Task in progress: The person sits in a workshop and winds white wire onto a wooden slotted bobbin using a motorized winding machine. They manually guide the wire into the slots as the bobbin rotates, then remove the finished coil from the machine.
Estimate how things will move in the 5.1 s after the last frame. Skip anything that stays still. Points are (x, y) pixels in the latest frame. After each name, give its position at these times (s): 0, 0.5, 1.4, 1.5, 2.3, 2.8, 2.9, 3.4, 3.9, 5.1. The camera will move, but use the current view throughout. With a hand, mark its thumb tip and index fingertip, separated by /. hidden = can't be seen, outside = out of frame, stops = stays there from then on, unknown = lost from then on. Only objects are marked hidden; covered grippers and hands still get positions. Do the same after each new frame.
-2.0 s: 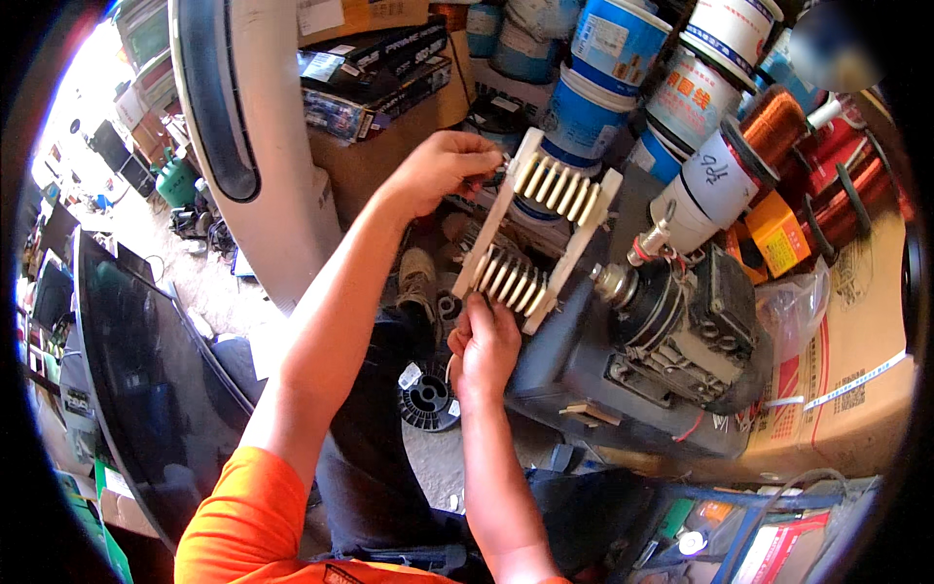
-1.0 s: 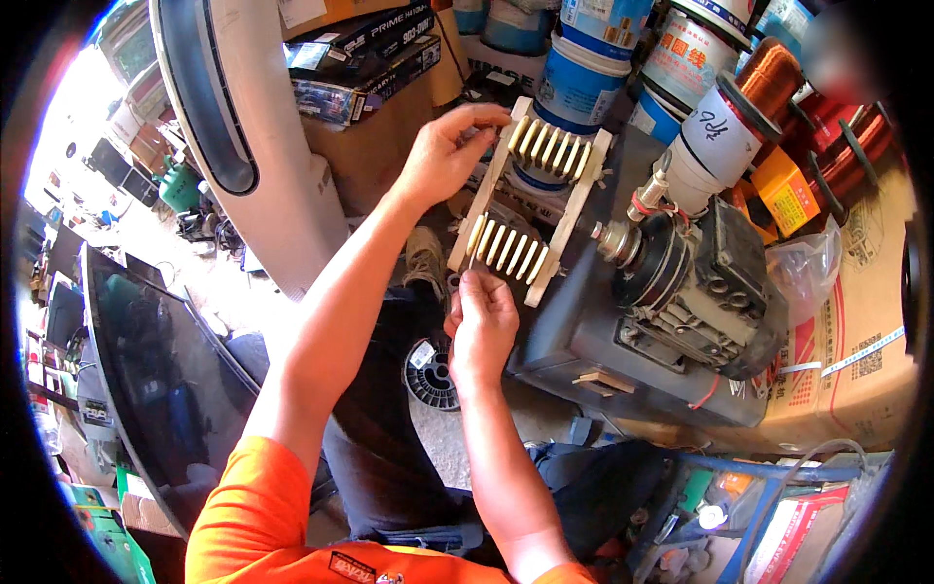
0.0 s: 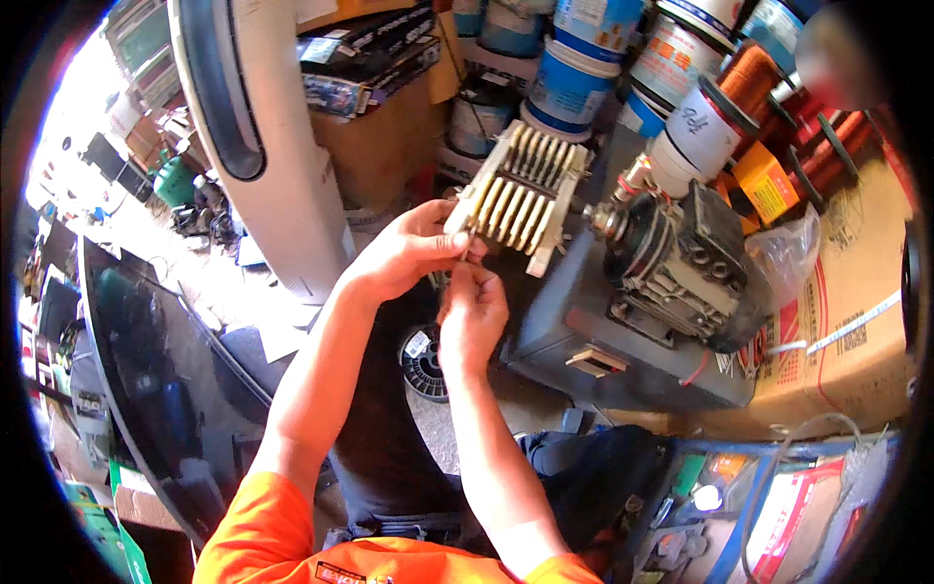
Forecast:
wooden slotted winding bobbin: (521, 190) (537, 206) (546, 199) (546, 200) (520, 194) (514, 183) stops
thin wire with white sleeve: (468, 251) (452, 264) (460, 277) (459, 276) (455, 270) (475, 249) (481, 242) (475, 250) stops
left hand: (467, 227)/(475, 210) (466, 204)/(465, 201) (465, 199)/(467, 200) (466, 201)/(467, 200) (474, 218)/(470, 215) (474, 265)/(468, 280) (474, 266)/(466, 281) (472, 274)/(457, 291) (469, 273)/(452, 290) (469, 275)/(450, 295)
right hand: (462, 266)/(455, 269) (466, 309)/(484, 293) (549, 366)/(579, 354) (550, 366)/(580, 353) (452, 286)/(446, 292) (467, 285)/(456, 292) (466, 285)/(457, 294) (466, 289)/(457, 303) stops

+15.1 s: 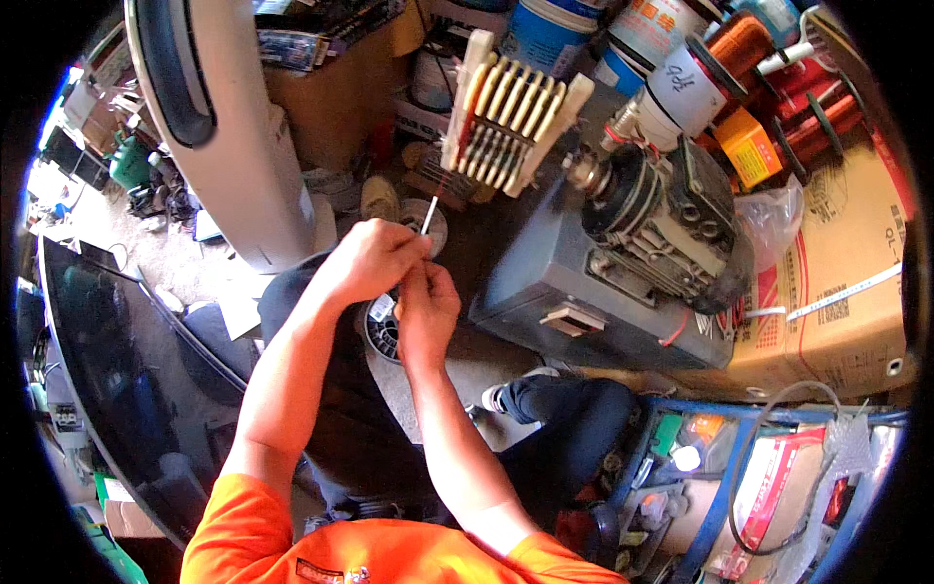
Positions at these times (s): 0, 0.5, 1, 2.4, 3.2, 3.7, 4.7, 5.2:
wooden slotted winding bobbin: (509, 123) (509, 123) (509, 123) (509, 123) (507, 148) (499, 140) (496, 140) (506, 117)
thin wire with white sleeve: (429, 216) (434, 179) (436, 194) (424, 244) (407, 228) (428, 223) (460, 181) (456, 208)
left hand: (426, 243)/(408, 255) (433, 210)/(442, 206) (437, 203)/(448, 220) (436, 191)/(446, 218) (430, 182)/(446, 191) (437, 183)/(454, 198) (444, 170)/(431, 178) (460, 67)/(468, 64)
right hand: (415, 260)/(404, 270) (403, 281)/(398, 286) (392, 308)/(391, 312) (417, 254)/(410, 274) (384, 306)/(388, 324) (433, 236)/(436, 219) (463, 198)/(461, 194) (454, 215)/(443, 223)

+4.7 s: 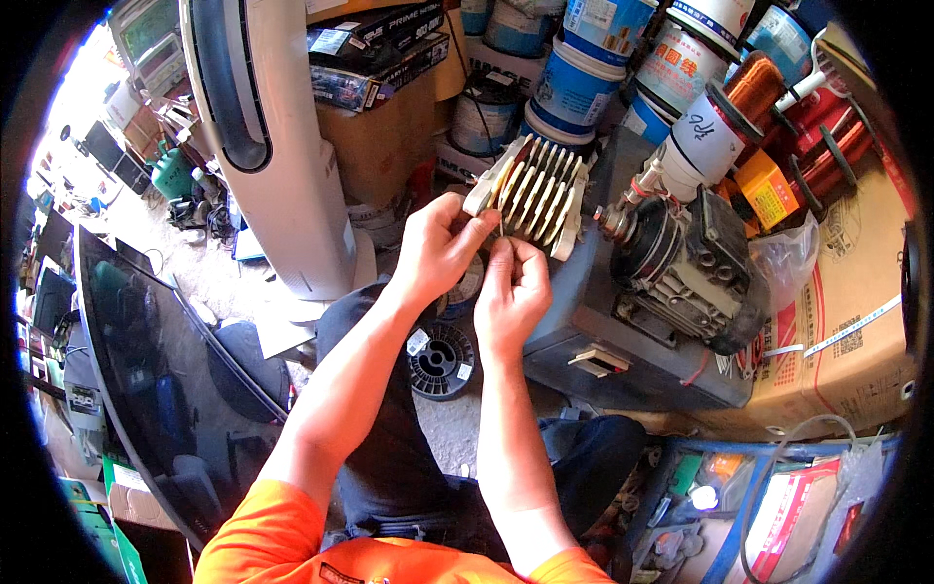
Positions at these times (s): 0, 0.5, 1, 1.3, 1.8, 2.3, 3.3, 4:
wooden slotted winding bobbin: (534, 194) (544, 174) (536, 192) (547, 175) (548, 174) (555, 170) (551, 171) (535, 191)
thin wire with white sleeve: (501, 229) (495, 253) (487, 261) (492, 255) (490, 264) (497, 255) (465, 320) (464, 317)
left hand: (486, 218)/(474, 225) (503, 125)/(509, 121) (502, 121)/(510, 132) (482, 158)/(489, 185) (479, 111)/(506, 154) (495, 140)/(498, 173) (484, 152)/(498, 163) (473, 280)/(487, 231)
right hand: (503, 244)/(501, 241) (492, 259)/(482, 266) (487, 264)/(481, 269) (491, 261)/(484, 270) (487, 268)/(482, 273) (495, 257)/(488, 262) (495, 250)/(487, 258) (496, 251)/(487, 254)

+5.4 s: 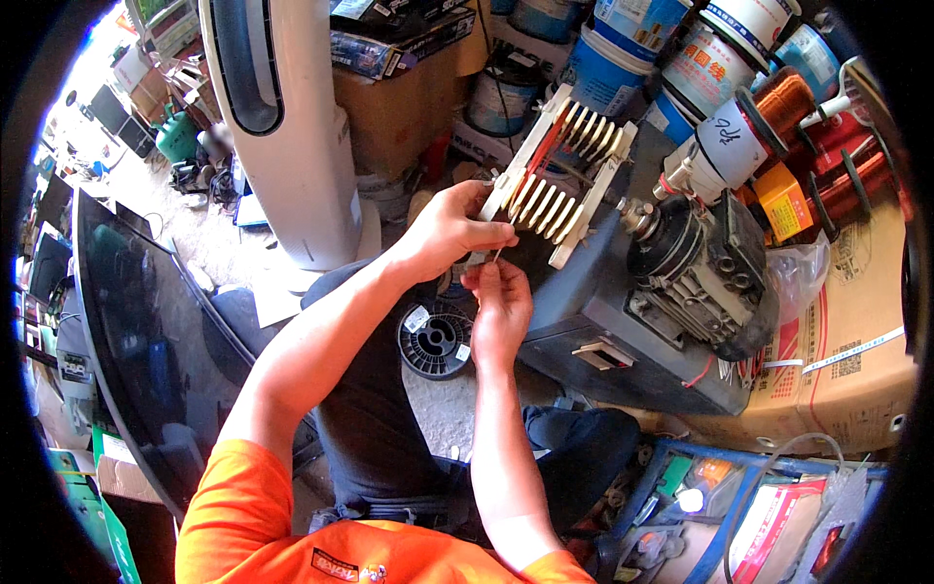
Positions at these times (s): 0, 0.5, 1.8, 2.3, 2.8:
thin wire with white sleeve: (498, 255) (499, 247) (511, 230) stops
left hand: (514, 226)/(508, 205) (506, 226)/(495, 229) (504, 253)/(492, 264) stops
right hand: (486, 266)/(483, 262) (488, 270)/(476, 283) (496, 265)/(481, 276) stops

